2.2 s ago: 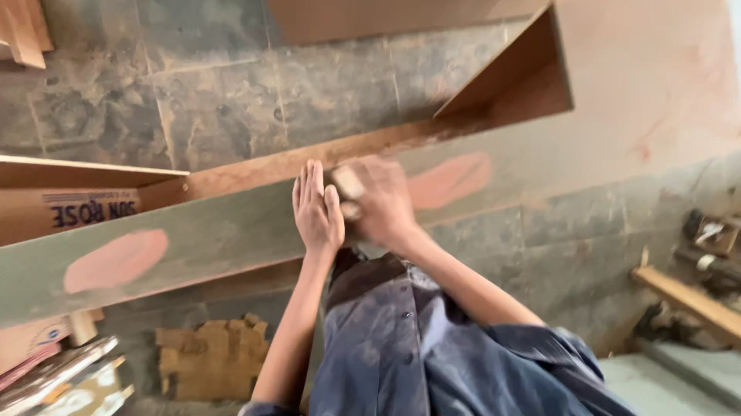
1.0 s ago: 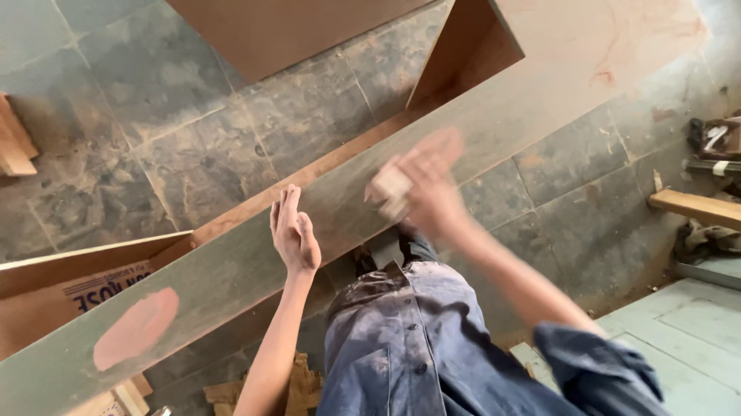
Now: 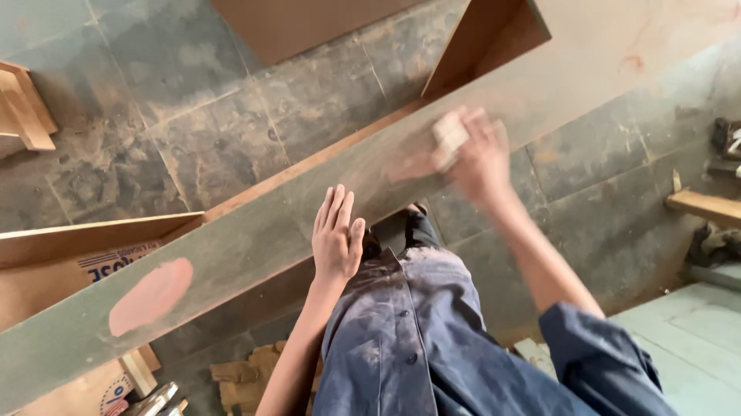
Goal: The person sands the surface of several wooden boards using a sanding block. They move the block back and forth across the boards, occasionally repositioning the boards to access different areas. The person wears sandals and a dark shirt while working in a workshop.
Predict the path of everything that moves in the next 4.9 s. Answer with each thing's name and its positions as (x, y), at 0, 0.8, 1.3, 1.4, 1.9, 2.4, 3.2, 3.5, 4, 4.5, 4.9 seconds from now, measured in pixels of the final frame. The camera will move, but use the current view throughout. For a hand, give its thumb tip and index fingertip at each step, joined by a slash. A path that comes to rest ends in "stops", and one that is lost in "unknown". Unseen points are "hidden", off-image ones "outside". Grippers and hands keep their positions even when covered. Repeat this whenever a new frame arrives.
small dark sanding block: hidden (386, 187) (367, 175) (385, 167) (483, 124) (506, 117) (369, 182) (497, 101) (496, 115) (452, 148) (568, 110)
left hand: (358, 220)/(348, 195) (365, 226)/(352, 197) (365, 222)/(352, 194) (367, 220)/(353, 192) (381, 228)/(369, 202) (380, 227)/(367, 201) (384, 223)/(364, 196) (372, 227)/(352, 201) (376, 223)/(355, 196) (401, 215)/(375, 184) (422, 215)/(395, 181)
right hand: (445, 161)/(447, 132) (381, 218)/(377, 184) (386, 207)/(362, 183) (428, 165)/(413, 140) (455, 164)/(454, 129) (476, 143)/(477, 116) (383, 218)/(369, 195) (452, 136)/(461, 106) (453, 143)/(458, 116) (443, 192)/(440, 174) (531, 134)/(543, 94)

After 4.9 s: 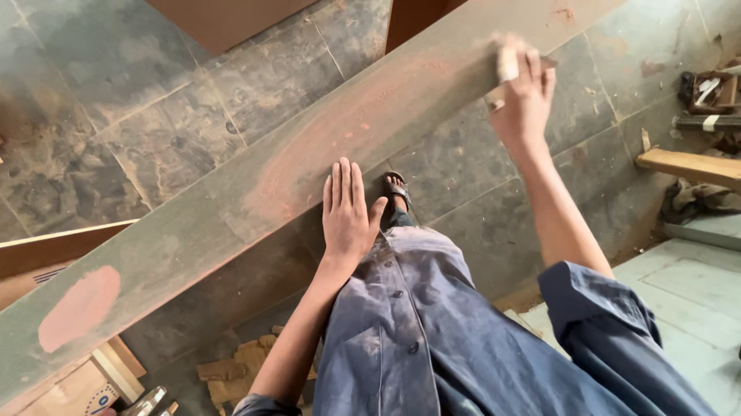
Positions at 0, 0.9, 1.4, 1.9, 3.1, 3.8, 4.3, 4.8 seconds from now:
small dark sanding block: (523, 75) (335, 100) (388, 43) (365, 75) (218, 142) (330, 109) (336, 125) (344, 167)
left hand: (382, 198)/(350, 165) (330, 185)/(303, 157) (332, 185)/(310, 152) (304, 213)/(285, 176) (262, 160)/(232, 132) (360, 132)/(331, 105) (353, 148)/(327, 123) (360, 181)/(327, 157)
right hand: (490, 104)/(497, 61) (318, 139)/(314, 101) (350, 68)/(365, 32) (324, 105)/(329, 73) (307, 125)/(308, 103) (387, 109)/(390, 80) (392, 112)/(392, 85) (400, 109)/(398, 82)

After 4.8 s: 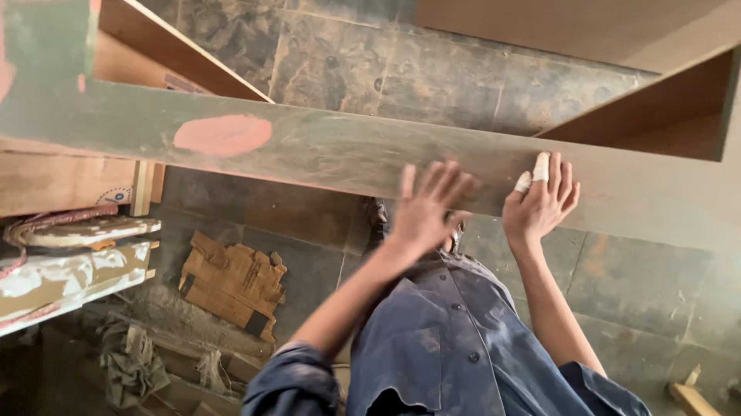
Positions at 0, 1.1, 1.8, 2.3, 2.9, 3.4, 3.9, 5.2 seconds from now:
small dark sanding block: (449, 181) (309, 176) (415, 191) (441, 184) (393, 165) (429, 164) (366, 161) (389, 176)
left hand: (450, 201)/(444, 163) (361, 196)/(341, 169) (420, 209)/(409, 181) (450, 207)/(449, 177) (422, 191)/(414, 160) (442, 192)/(441, 159) (380, 196)/(367, 161) (401, 208)/(397, 168)
right hand: (527, 175)/(545, 154) (535, 173)/(554, 151) (529, 167)/(547, 146) (581, 155)/(592, 130) (569, 150)/(579, 125) (594, 160)/(594, 139) (620, 166)/(626, 141) (519, 179)/(529, 153)

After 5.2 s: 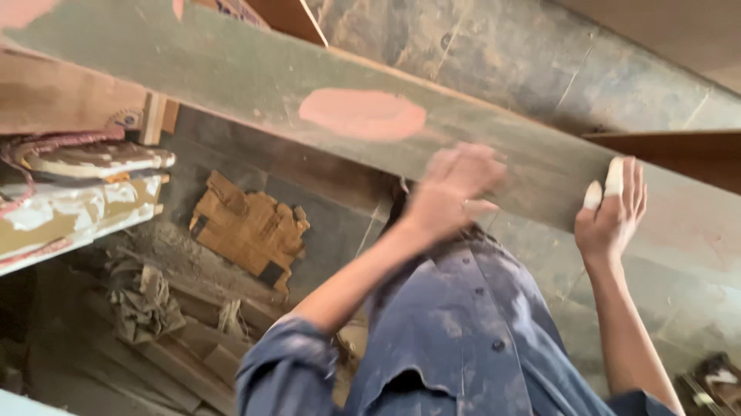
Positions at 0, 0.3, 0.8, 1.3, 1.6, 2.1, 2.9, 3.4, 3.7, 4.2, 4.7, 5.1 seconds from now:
small dark sanding block: (477, 166) hidden hidden hidden hidden hidden (431, 125) (384, 99) (433, 122) (422, 140) (370, 122) (434, 137)
left hand: (485, 203)/(487, 159) (453, 165)/(445, 130) (466, 144)/(456, 105) (475, 136)/(465, 95) (400, 119)/(391, 77) (375, 108)/(359, 69) (435, 159)/(431, 120) (406, 129)/(396, 91) (441, 150)/(424, 110) (431, 167)/(414, 125) (393, 152)/(377, 114) (441, 159)/(423, 112)
right hand: (596, 188)/(615, 165) (594, 193)/(610, 173) (576, 188)/(591, 170) (571, 184)/(588, 165) (578, 184)/(594, 166) (594, 184)/(608, 166) (618, 185)/(627, 166) (625, 184)/(634, 163) (600, 171)/(616, 150) (592, 168)/(608, 146) (592, 168)/(608, 145) (580, 167)/(599, 147)

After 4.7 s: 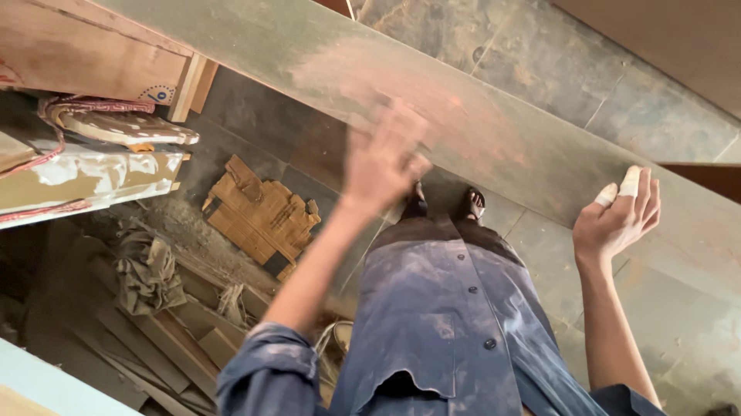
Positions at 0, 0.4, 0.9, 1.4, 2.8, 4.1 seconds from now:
small dark sanding block: (398, 118) (460, 139) (425, 94) hidden (389, 85) (403, 83)
left hand: (417, 150)/(406, 111) (464, 162)/(452, 113) (455, 127)/(446, 85) (387, 79)/(369, 44) (414, 119)/(396, 81) (296, 94)/(275, 66)
right hand: (614, 190)/(633, 169) (602, 187)/(622, 170) (580, 182)/(602, 162) (563, 178)/(583, 156) (452, 138)/(451, 104) (374, 127)/(383, 76)

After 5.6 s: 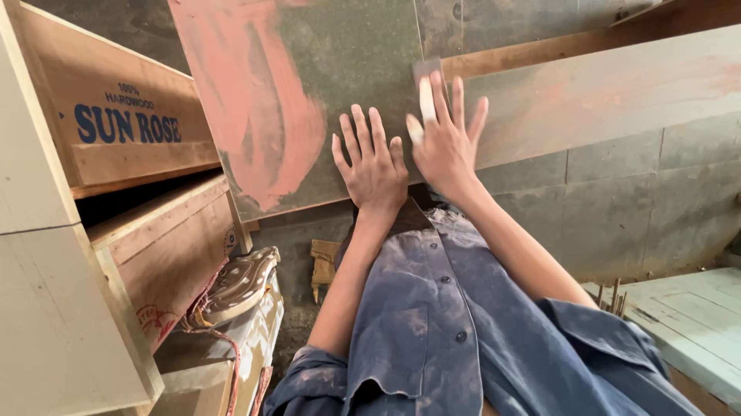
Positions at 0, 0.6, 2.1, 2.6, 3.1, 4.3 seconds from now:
small dark sanding block: (430, 79) (440, 74) (394, 58) (404, 109) (409, 101) hidden
left hand: (394, 137)/(369, 110) (387, 138)/(362, 111) (374, 146)/(353, 120) (376, 145)/(354, 119) (375, 141)/(353, 116) (384, 142)/(367, 114)
right hand: (410, 131)/(428, 90) (410, 124)/(425, 87) (384, 134)/(398, 85) (388, 153)/(401, 106) (387, 141)/(404, 93) (432, 127)/(455, 88)

